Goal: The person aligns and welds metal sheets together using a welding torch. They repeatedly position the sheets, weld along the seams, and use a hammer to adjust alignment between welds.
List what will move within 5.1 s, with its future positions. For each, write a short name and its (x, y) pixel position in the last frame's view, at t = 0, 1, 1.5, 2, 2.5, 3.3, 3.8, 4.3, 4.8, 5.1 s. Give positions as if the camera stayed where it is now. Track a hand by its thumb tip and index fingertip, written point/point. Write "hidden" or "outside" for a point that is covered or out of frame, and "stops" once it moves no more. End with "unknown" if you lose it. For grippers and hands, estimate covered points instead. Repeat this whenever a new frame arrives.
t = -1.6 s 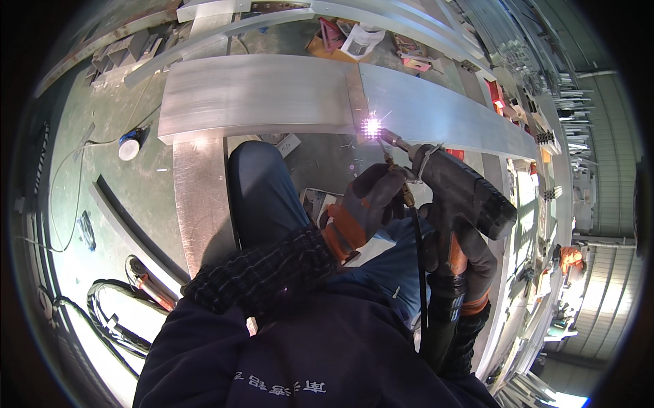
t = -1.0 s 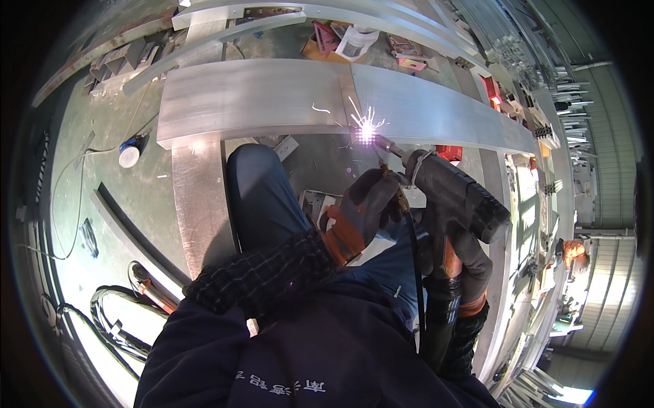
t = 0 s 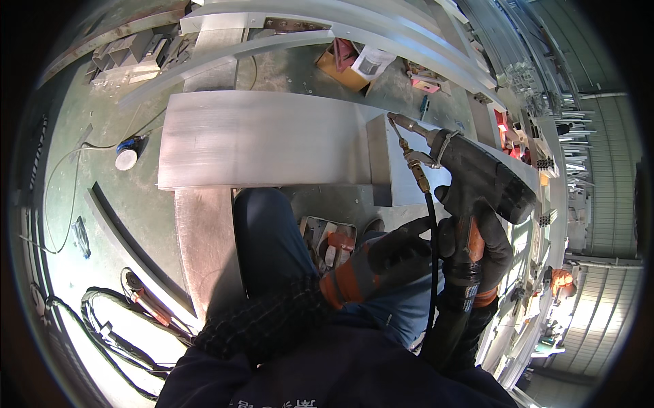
black handheld welding torch: (478, 175) (475, 176) (476, 182) (476, 191) (475, 200) (472, 213) (485, 188) (480, 177) (473, 177) (470, 177)
left hand: (416, 270)/(429, 227) (418, 269)/(429, 221) (416, 260)/(428, 241) (409, 254)/(420, 237) (411, 255)/(422, 242) (410, 256)/(421, 242) (415, 265)/(425, 223) (414, 262)/(420, 208) (412, 257)/(418, 205) (411, 257)/(418, 207)
right hand: (476, 224)/(466, 198) (457, 227)/(467, 196) (479, 225)/(465, 197) (473, 235)/(463, 207) (483, 237)/(458, 214) (480, 256)/(458, 226) (464, 240)/(476, 216) (459, 230)/(470, 201) (456, 230)/(459, 203) (469, 226)/(457, 197)

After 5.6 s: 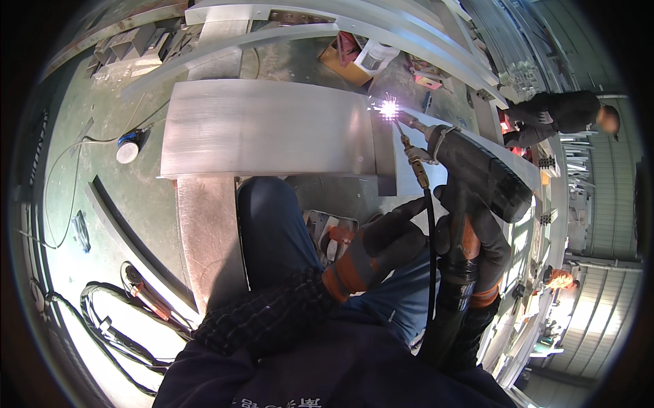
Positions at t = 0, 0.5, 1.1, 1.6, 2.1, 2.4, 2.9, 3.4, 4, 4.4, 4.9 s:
black handheld welding torch: (477, 173) (479, 182) (479, 195) (479, 205) (479, 215) (479, 219) (479, 228) (479, 230) (477, 226) (477, 229) (477, 234)
left hand: (413, 243)/(422, 203) (410, 238)/(421, 209) (409, 239)/(419, 221) (411, 243)/(423, 226) (414, 245)/(424, 233) (413, 247)/(421, 233) (415, 251)/(423, 237) (416, 252)/(422, 228) (418, 243)/(427, 228) (416, 242)/(426, 228) (414, 251)/(426, 236)
right hand: (468, 222)/(466, 194) (473, 231)/(462, 203) (480, 238)/(459, 212) (471, 253)/(469, 219) (483, 258)/(468, 225) (485, 258)/(461, 229) (482, 262)/(463, 235) (477, 273)/(465, 251) (473, 266)/(462, 246) (473, 267)/(463, 245) (469, 279)/(461, 247)

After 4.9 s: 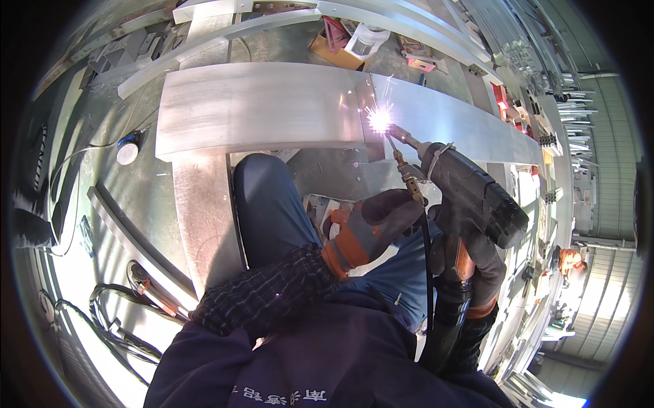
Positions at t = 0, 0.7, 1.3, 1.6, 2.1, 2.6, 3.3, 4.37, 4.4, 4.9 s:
black handheld welding torch: (473, 194) (473, 204) (472, 215) (472, 219) (469, 225) (466, 233) (477, 209) (509, 264) (509, 265) (511, 271)
wide aluminium beam with angled end cap: (458, 121) (458, 121) (458, 121) (458, 121) (458, 121) (458, 121) (458, 121) (490, 150) (491, 151) (495, 135)
left hand: (409, 216)/(420, 201) (409, 230)/(418, 206) (410, 228)/(419, 216) (415, 231)/(423, 223) (413, 240)/(422, 227) (415, 250)/(424, 239) (414, 251)/(418, 234) (380, 161)/(411, 123) (382, 164)/(411, 125) (409, 120)/(408, 81)
right hand: (469, 241)/(458, 210) (468, 245)/(462, 225) (469, 252)/(463, 228) (471, 265)/(461, 227) (460, 272)/(459, 246) (454, 283)/(458, 255) (482, 258)/(464, 216) (499, 292)/(499, 268) (499, 293)/(498, 269) (503, 300)/(502, 267)

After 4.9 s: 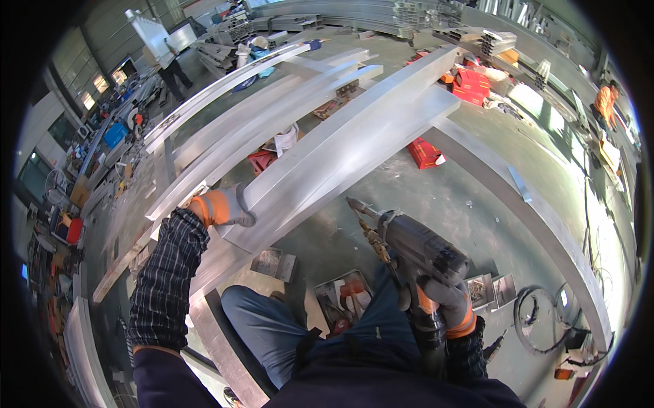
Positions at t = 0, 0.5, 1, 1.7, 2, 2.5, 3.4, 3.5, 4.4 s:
black handheld welding torch: (421, 249) (411, 243) (317, 178) (270, 209) (283, 204) (260, 212) (256, 219) (264, 217) (287, 222)
wide aluminium beam with angled end cap: (337, 148) (330, 150) (321, 154) (306, 164) (307, 162) (304, 161) (308, 158) (317, 154) (316, 156)
left hand: (251, 222)/(248, 195) (262, 221)/(253, 190) (312, 208)/(305, 188) (286, 201)/(294, 175) (290, 197)/(288, 174) (289, 198)/(294, 170) (304, 185)/(297, 167) (312, 181)/(304, 162) (299, 192)/(289, 169)
right hand: (427, 290)/(413, 253) (426, 283)/(405, 251) (369, 210)/(323, 196) (285, 256)/(291, 228) (306, 269)/(305, 243) (266, 249)/(285, 228) (260, 256)/(279, 234) (268, 256)/(289, 233) (299, 271)/(314, 245)

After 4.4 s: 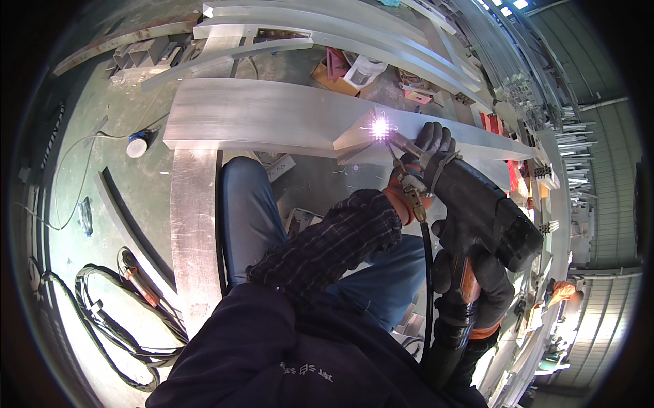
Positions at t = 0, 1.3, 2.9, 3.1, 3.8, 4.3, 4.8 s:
black handheld welding torch: (479, 206) (473, 173) (481, 201) (479, 206) (479, 217) (490, 223) (495, 269)
left hand: (418, 147)/(434, 126) (427, 166)/(432, 155) (423, 154)/(439, 133) (420, 150)/(434, 129) (411, 146)/(433, 125) (393, 133)/(422, 119) (425, 168)/(444, 136)
right hand: (476, 259)/(468, 235) (488, 224)/(467, 199) (493, 250)/(471, 210) (493, 251)/(469, 218) (489, 265)/(471, 237) (504, 268)/(483, 234) (483, 298)/(475, 268)

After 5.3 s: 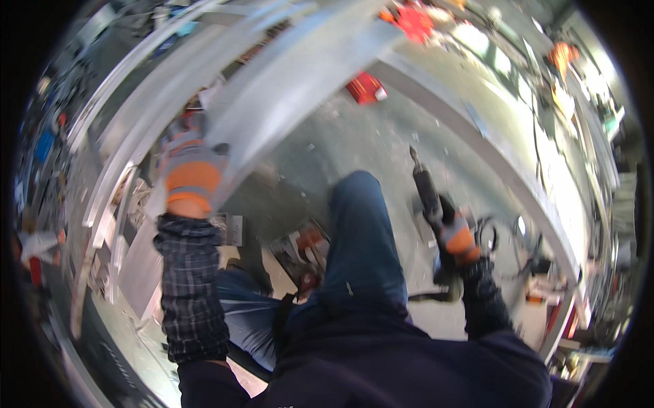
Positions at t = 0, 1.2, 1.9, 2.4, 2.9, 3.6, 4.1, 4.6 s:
wide aluminium beam with angled end cap: (296, 87) (296, 61) (309, 49) (279, 109) (293, 104) (297, 189) (247, 227) (245, 198)
left hand: (218, 148)/(195, 111) (225, 163)/(185, 137) (241, 139)/(191, 111) (262, 159)/(231, 147) (216, 270)/(170, 250) (170, 312)/(161, 309) (177, 275)/(150, 258) (122, 282)/(136, 294)
right hand: (427, 215)/(429, 201) (386, 227)/(392, 228) (360, 93)/(344, 105) (338, 70)/(306, 101) (354, 98)/(307, 110) (326, 179)/(317, 175) (317, 167)/(299, 173) (305, 157)/(299, 158)

